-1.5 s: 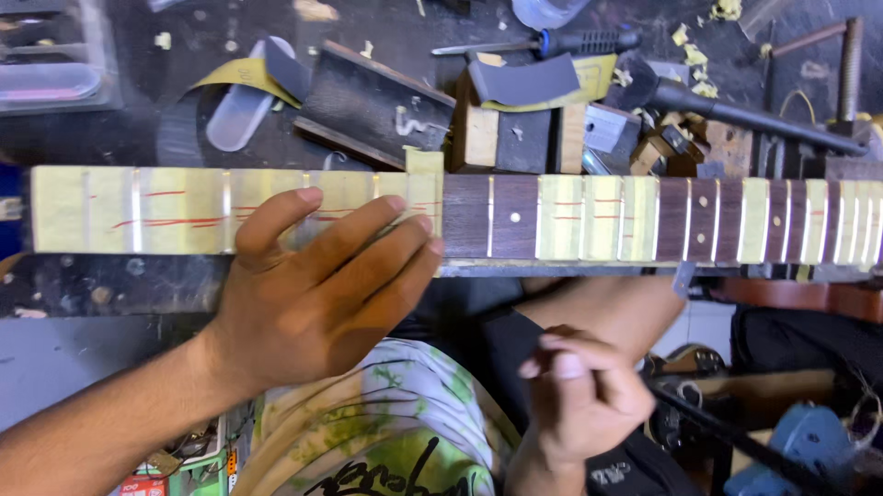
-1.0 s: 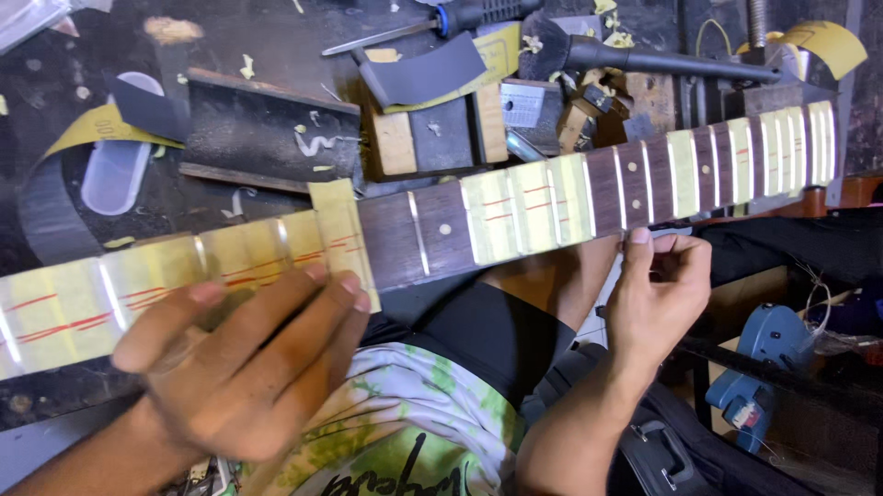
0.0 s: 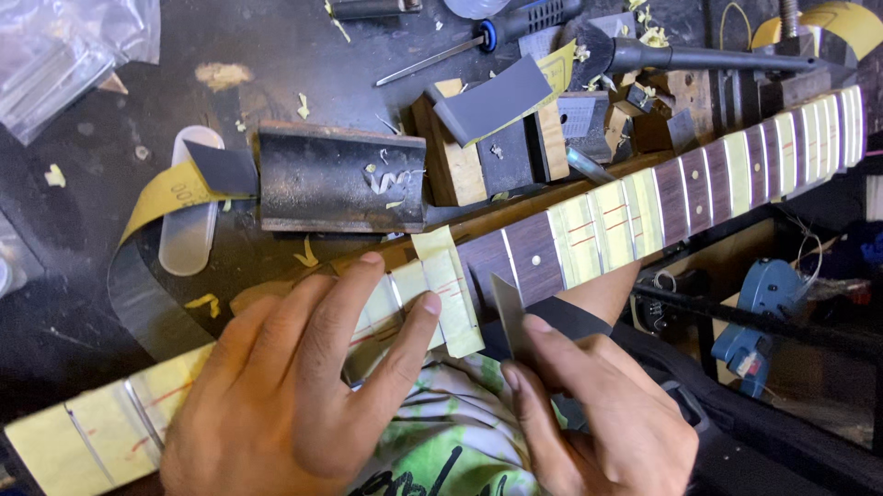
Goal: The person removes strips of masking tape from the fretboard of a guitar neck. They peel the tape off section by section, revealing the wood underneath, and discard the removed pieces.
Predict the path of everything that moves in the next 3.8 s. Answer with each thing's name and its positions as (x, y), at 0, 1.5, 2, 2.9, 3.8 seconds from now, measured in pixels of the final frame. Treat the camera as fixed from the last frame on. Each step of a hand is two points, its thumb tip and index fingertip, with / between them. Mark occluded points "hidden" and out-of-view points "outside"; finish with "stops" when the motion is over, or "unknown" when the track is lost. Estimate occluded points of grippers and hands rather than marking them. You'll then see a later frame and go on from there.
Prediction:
small steel cutter blade: (510, 317) (439, 303) (462, 316) (511, 362) (557, 380)
left hand: (402, 324)/(431, 294) (405, 316)/(420, 300) (399, 308)/(425, 299) (438, 351)/(412, 293) (476, 314)/(458, 343)
right hand: (511, 356)/(532, 318) (466, 347)/(453, 304) (492, 385)/(467, 352) (517, 399)/(506, 382) (572, 394)/(558, 384)

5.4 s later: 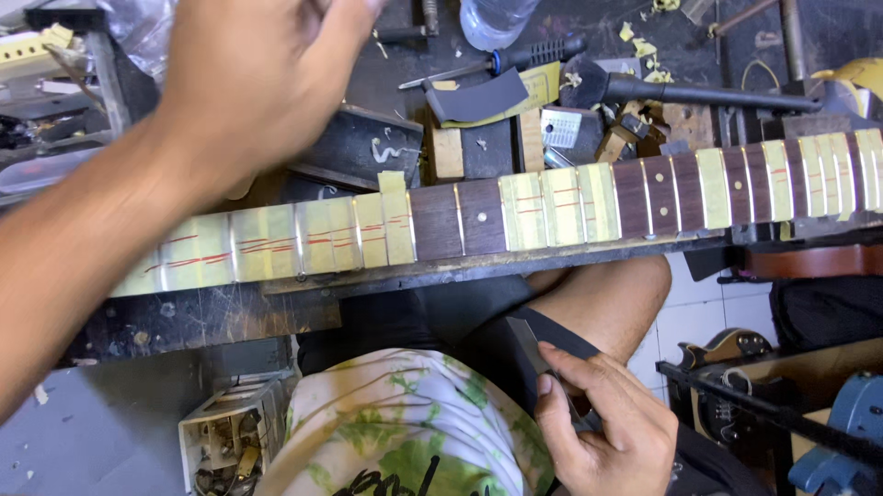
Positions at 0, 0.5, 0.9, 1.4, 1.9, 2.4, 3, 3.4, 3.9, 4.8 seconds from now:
small steel cutter blade: (526, 344) (528, 318) (563, 261) (551, 264) stops
yellow masking tape strip: (396, 216) (434, 171) (431, 176) hidden hidden hidden hidden hidden hidden hidden
left hand: outside/(318, 42) (421, 182)/(394, 162) (414, 170)/(386, 198) (360, 314)/(349, 288) (391, 351)/(388, 393) (434, 429)/(411, 403) (352, 298)/(313, 309) (375, 194)/(315, 218) (373, 198)/(297, 212) (358, 194)/(288, 205)
right hand: (551, 369)/(544, 353) (546, 342)/(541, 318) (567, 273)/(576, 250) (581, 270)/(580, 248) (564, 358)/(558, 331) (425, 408)/(432, 379) (428, 411)/(433, 408) (443, 424)/(455, 407) (457, 399)/(470, 388) (459, 382)/(470, 370)

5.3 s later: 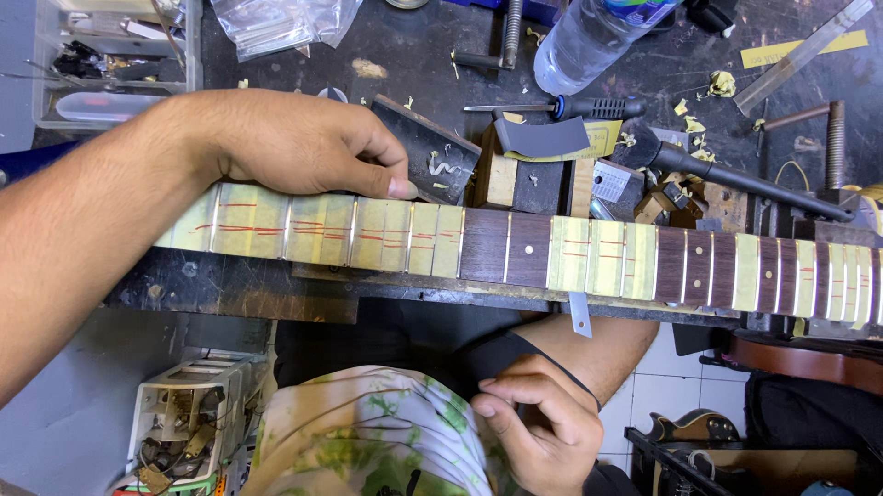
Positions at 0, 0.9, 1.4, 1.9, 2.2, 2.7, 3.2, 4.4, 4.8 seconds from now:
red-marked masking tape strip: (393, 237) (394, 234) (395, 231) (391, 255) (393, 265) (394, 277) (387, 274) (424, 248) (422, 251)
red-marked masking tape piece: (367, 234) (367, 234) (367, 234) hidden hidden hidden (397, 276) (429, 259) (429, 254)
left hand: (412, 192)/(356, 204) (415, 185)/(341, 187) (404, 193)/(355, 198) (405, 193)/(345, 221) (384, 311)/(336, 337) (395, 384)/(389, 371) (368, 375)/(324, 313) (379, 255)/(393, 257) (395, 270)/(388, 240)
right hand: (476, 396)/(485, 390) (477, 391)/(485, 385) (482, 390)/(489, 385) (483, 393)/(492, 386) (509, 377)/(512, 366) (518, 393)/(531, 389) (540, 396)/(546, 390) (660, 369)/(665, 352) (599, 372)/(598, 356)

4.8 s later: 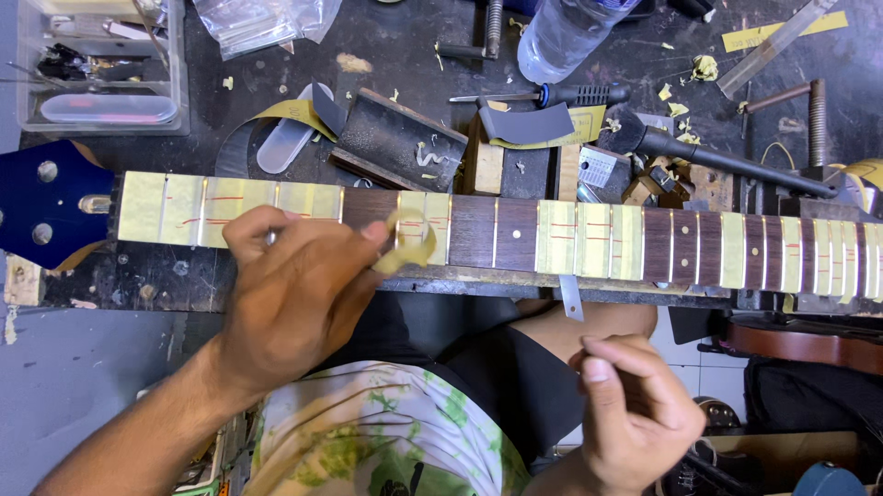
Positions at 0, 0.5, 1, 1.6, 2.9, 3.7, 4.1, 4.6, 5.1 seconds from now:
red-marked masking tape strip: (408, 241) (415, 332) (384, 340) (380, 303) (400, 240) (559, 262) (647, 257) (660, 250) (660, 251)
red-marked masking tape piece: (417, 245) (414, 305) (375, 282) (381, 240) (448, 139) (665, 153) (736, 177) (725, 182) (724, 178)
left hand: (384, 263)/(375, 232) (410, 350)/(387, 313) (388, 315)/(325, 283) (336, 284)/(329, 218) (408, 186)/(434, 129) (586, 213)/(644, 137) (686, 209)/(718, 162) (696, 202)/(709, 171) (694, 201)/(708, 167)
right hand: (590, 357)/(588, 341) (452, 369)/(449, 328) (386, 361)/(394, 370) (382, 324)/(373, 328) (396, 280)/(378, 290) (546, 310)/(516, 308) (631, 302)/(604, 298) (652, 294)/(620, 301) (653, 294)/(620, 301)

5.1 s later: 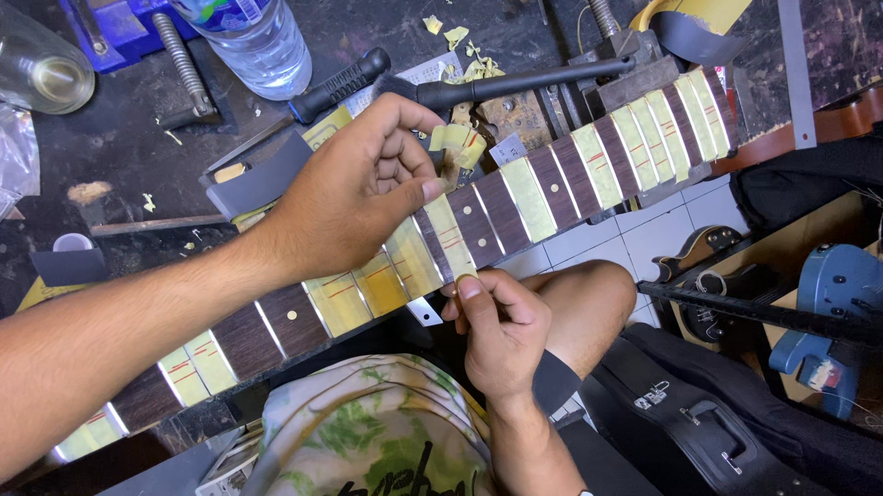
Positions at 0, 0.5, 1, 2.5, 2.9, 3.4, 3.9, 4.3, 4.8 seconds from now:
small steel cutter blade: (424, 311) (424, 311) (424, 311) (424, 311) (424, 311) (424, 311) (424, 311) (421, 310) (483, 286)
red-marked masking tape piece: (458, 142) (460, 140) (461, 146) (486, 166) (492, 154) (463, 159) (459, 158) (442, 139) (441, 138)
left hand: (440, 183)/(442, 135) (444, 185)/(445, 134) (448, 184)/(445, 137) (468, 279)/(477, 176) (459, 243)/(476, 160) (429, 193)/(446, 169) (427, 188)/(442, 166) (412, 176)/(430, 145) (428, 174)/(423, 139)
right hand: (469, 278)/(447, 295) (474, 278)/(451, 293) (471, 277)/(453, 294) (488, 291)/(469, 293) (493, 290)/(474, 291) (510, 281)/(489, 287) (470, 295)/(462, 291) (415, 324)/(427, 309) (511, 314)/(514, 306)

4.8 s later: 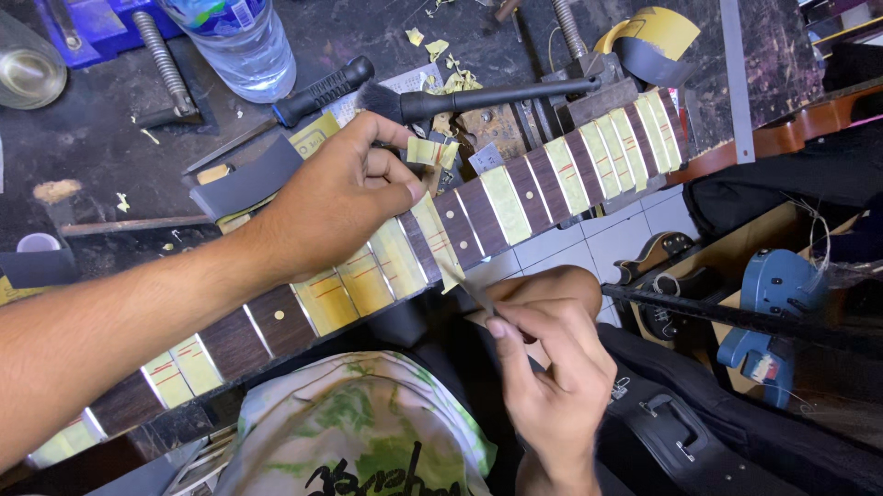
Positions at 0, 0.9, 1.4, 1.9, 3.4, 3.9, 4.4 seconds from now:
small steel cutter blade: (472, 292) (435, 232) (421, 223) (430, 244) (499, 329) (500, 339) (422, 298)
red-marked masking tape piece: (432, 153) (434, 157) (432, 157) (434, 157) (544, 235) (504, 154) (450, 46)
left hand: (419, 187)/(414, 153) (424, 195)/(419, 157) (424, 197)/(416, 155) (421, 193)/(417, 154) (467, 260)/(526, 239) (381, 92)/(382, 104) (425, 149)/(411, 44)
right hand: (498, 318)/(500, 311) (443, 275)/(452, 245) (447, 269)/(436, 232) (448, 295)/(443, 257) (507, 357)/(501, 336) (510, 361)/(503, 341) (425, 307)/(436, 283)

